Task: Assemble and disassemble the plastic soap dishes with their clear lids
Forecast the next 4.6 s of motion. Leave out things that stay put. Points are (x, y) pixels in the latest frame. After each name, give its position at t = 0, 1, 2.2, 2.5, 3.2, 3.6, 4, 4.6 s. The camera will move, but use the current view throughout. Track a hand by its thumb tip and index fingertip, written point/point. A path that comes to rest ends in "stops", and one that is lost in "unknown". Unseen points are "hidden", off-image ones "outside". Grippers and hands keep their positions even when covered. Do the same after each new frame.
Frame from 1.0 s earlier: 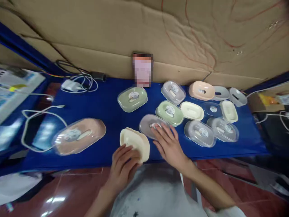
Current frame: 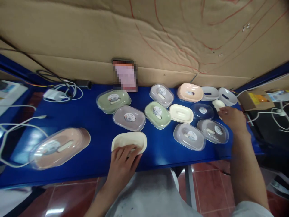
gray soap dish body: (210, 93) (210, 93) (151, 144) (151, 143) (151, 144) (149, 150) (148, 149) (150, 152)
clear lid with sticker: (203, 111) (203, 111) (203, 111) (202, 110) (175, 131) (151, 149) (151, 147) (152, 150)
cream soap dish tray: (219, 105) (151, 147) (149, 144) (149, 142) (148, 144) hidden hidden hidden
cream soap dish tray: (129, 142) (116, 141) stops
left hand: (138, 152)/(141, 149) (141, 159)/(146, 156) (141, 156)/(144, 152) (140, 154)/(144, 151) (140, 156)/(143, 153) (140, 159)/(139, 150) (142, 159)/(143, 149) (138, 160)/(137, 149)
right hand: (220, 111)/(221, 110) (210, 98)/(210, 94) (199, 113)/(191, 107) (201, 114)/(200, 102) unknown

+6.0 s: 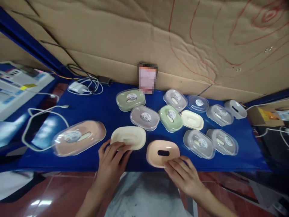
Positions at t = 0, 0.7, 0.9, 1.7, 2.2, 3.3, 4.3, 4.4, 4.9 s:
cream soap dish tray: (129, 138) (151, 150) (150, 150) (155, 147) hidden hidden hidden hidden hidden
peach soap dish body: (163, 153) (151, 150) (150, 150) (155, 149) (156, 152) (132, 138) (124, 131) stops
clear lid with sticker: (199, 102) (199, 102) (199, 102) (199, 102) (156, 150) (132, 136) (123, 129) stops
cream soap dish tray: (192, 120) (192, 120) (192, 120) (192, 120) (192, 120) (192, 120) (191, 116) (191, 115) (173, 149)
left hand: (128, 150)/(131, 148) (141, 161)/(145, 153) (141, 162)/(146, 156) (147, 159)/(151, 146) (148, 161)/(144, 136) (127, 150)/(131, 138) (151, 161)/(162, 160) (158, 161)/(169, 161) (163, 163)/(167, 157)
right hand: (172, 169)/(163, 165) (158, 164)/(150, 161) (159, 165)/(150, 161) (201, 110)/(203, 100) (165, 166)/(161, 152) (195, 138)/(190, 128) (184, 120)/(187, 122) (187, 118)/(188, 121) (191, 146)/(185, 143)

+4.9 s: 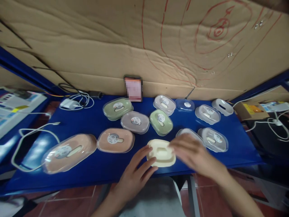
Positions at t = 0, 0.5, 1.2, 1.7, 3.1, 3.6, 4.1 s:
clear lid with sticker: (189, 134) (189, 134) (189, 134) (189, 134) (189, 134) (189, 134) (186, 139)
peach soap dish body: (116, 140) (116, 140) (116, 140) (116, 140) (116, 140) (117, 142) (122, 144)
clear lid with sticker: (114, 139) (114, 139) (114, 139) (114, 139) (114, 139) (115, 140) (119, 143)
cream soap dish tray: (161, 153) (153, 154) (150, 154) (151, 155) hidden hidden hidden
gray soap dish body: (223, 107) (223, 105) (152, 154) (152, 156) (150, 158) (186, 110) (187, 106)
clear lid with sticker: (186, 105) (186, 105) (186, 105) (185, 105) (153, 157) (187, 109) (188, 105)
left hand: (153, 168)/(156, 161) (142, 166)/(145, 163) (142, 167)/(148, 155) (142, 168)/(147, 155) (141, 168)/(140, 150) (115, 159)/(118, 151) (125, 153)/(125, 147)
right hand: (178, 148)/(172, 145) (225, 107)/(226, 109) (160, 168)/(151, 163) (185, 112)/(186, 102) (162, 165)/(152, 161) (188, 117)/(189, 106) (185, 151)/(187, 134)

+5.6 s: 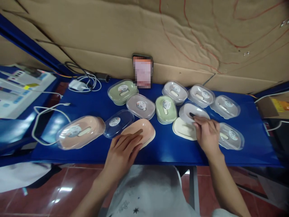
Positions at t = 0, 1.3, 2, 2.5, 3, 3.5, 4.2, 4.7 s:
green soap dish body: (166, 110) (166, 110) (169, 112) (174, 108) (166, 112) stops
gray soap dish body: (230, 137) (230, 137) (220, 129) (224, 123) (221, 130) stops
clear lid with sticker: (233, 135) (224, 120) (226, 122) stops
clear lid with sticker: (228, 104) (228, 104) (228, 104) (228, 104) (224, 102) (233, 98) stops
peach soap dish body: (140, 133) (159, 96) (156, 94) stops
left hand: (139, 143)/(143, 137) (166, 121)/(170, 115) (173, 129)/(174, 123) (175, 120)/(177, 114) (157, 126)/(162, 122) (133, 127)/(135, 123) (137, 126)/(139, 122) (146, 123)/(147, 111)
right hand: (194, 124)/(193, 120) (221, 126)/(226, 116) (216, 136)/(215, 129) (219, 133)/(216, 125) (222, 106)/(225, 96) (216, 107)/(217, 103) (209, 98)/(207, 89) (201, 107)/(195, 99)

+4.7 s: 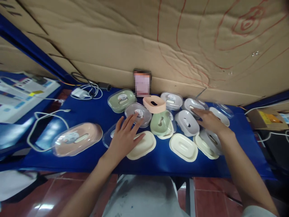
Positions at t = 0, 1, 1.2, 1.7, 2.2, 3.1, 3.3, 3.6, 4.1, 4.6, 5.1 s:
peach soap dish body: (79, 139) (79, 139) (79, 139) (79, 139) (79, 139) (85, 136) (86, 136) (93, 132) (91, 132) (90, 115) (89, 115)
clear lid with sticker: (75, 137) (75, 137) (75, 137) (75, 137) (70, 138) (70, 121) stops
green soap dish body: (122, 101) (122, 101) (122, 101) (122, 101) (122, 101) (122, 101) (122, 101) (122, 107) (123, 105) (118, 97) (119, 98)
clear lid with sticker: (122, 98) (122, 98) (122, 98) (122, 98) (122, 98) (110, 99) (106, 100) (87, 98) (87, 98) hidden hidden
gray soap dish body: (139, 116) (139, 116) (138, 122) (133, 120) (135, 127) stops
clear lid with sticker: (139, 113) (137, 112) (136, 114) (124, 123) stops
cream soap dish tray: (142, 145) (142, 145) (142, 145) (142, 145) (142, 145) (142, 145) (142, 145) (142, 145) (142, 145) (142, 145) (144, 156)
clear lid with sticker: (197, 104) (196, 96) stops
left hand: (143, 131)/(144, 120) (141, 118)/(142, 111) (142, 112)/(142, 110) (120, 144)/(118, 134) (87, 146)/(80, 135) (82, 149)/(86, 142) (81, 147)/(86, 143) (89, 145)/(93, 137) (84, 146)/(85, 138) (88, 127)/(90, 119) (135, 166)/(136, 164)
right hand: (196, 117)/(190, 110) (146, 142)/(133, 138) (139, 135)/(132, 125) (136, 125)/(134, 120) (132, 117)/(121, 108) (127, 105)/(116, 97) (119, 100)/(115, 97) (120, 112)/(120, 110) (117, 105)/(121, 106) (130, 105)/(118, 100) (151, 170)/(140, 158)

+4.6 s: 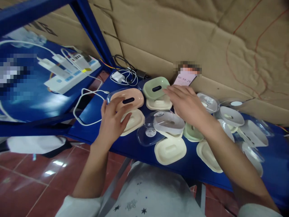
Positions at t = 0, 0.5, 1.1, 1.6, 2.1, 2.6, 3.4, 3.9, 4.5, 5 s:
clear lid with sticker: (207, 125) (207, 125) (207, 125) (207, 125) (207, 125) (209, 131) (191, 144) (181, 150) (184, 157) (190, 162)
gray soap dish body: (227, 130) (227, 130) (227, 130) (214, 161) (186, 158) (187, 162) (183, 158) (181, 157) (184, 163) (189, 170)
cream soap dish tray: (170, 151) (173, 152) (188, 159) (184, 157) (182, 158) (183, 158) hidden hidden hidden hidden
left hand: (130, 113)/(133, 106) (166, 161)/(165, 158) (174, 163)/(181, 166) (179, 171)/(187, 161) (174, 167)/(180, 161) (174, 168)/(181, 161) (184, 124)/(195, 118) (169, 158)/(179, 149) (171, 161)/(182, 155) (173, 169)/(180, 158)
right hand: (175, 101)/(163, 93) (179, 168)/(173, 155) (224, 158)/(230, 147) (217, 182)/(216, 177) (193, 180)/(185, 173) (202, 137)/(210, 126) unknown

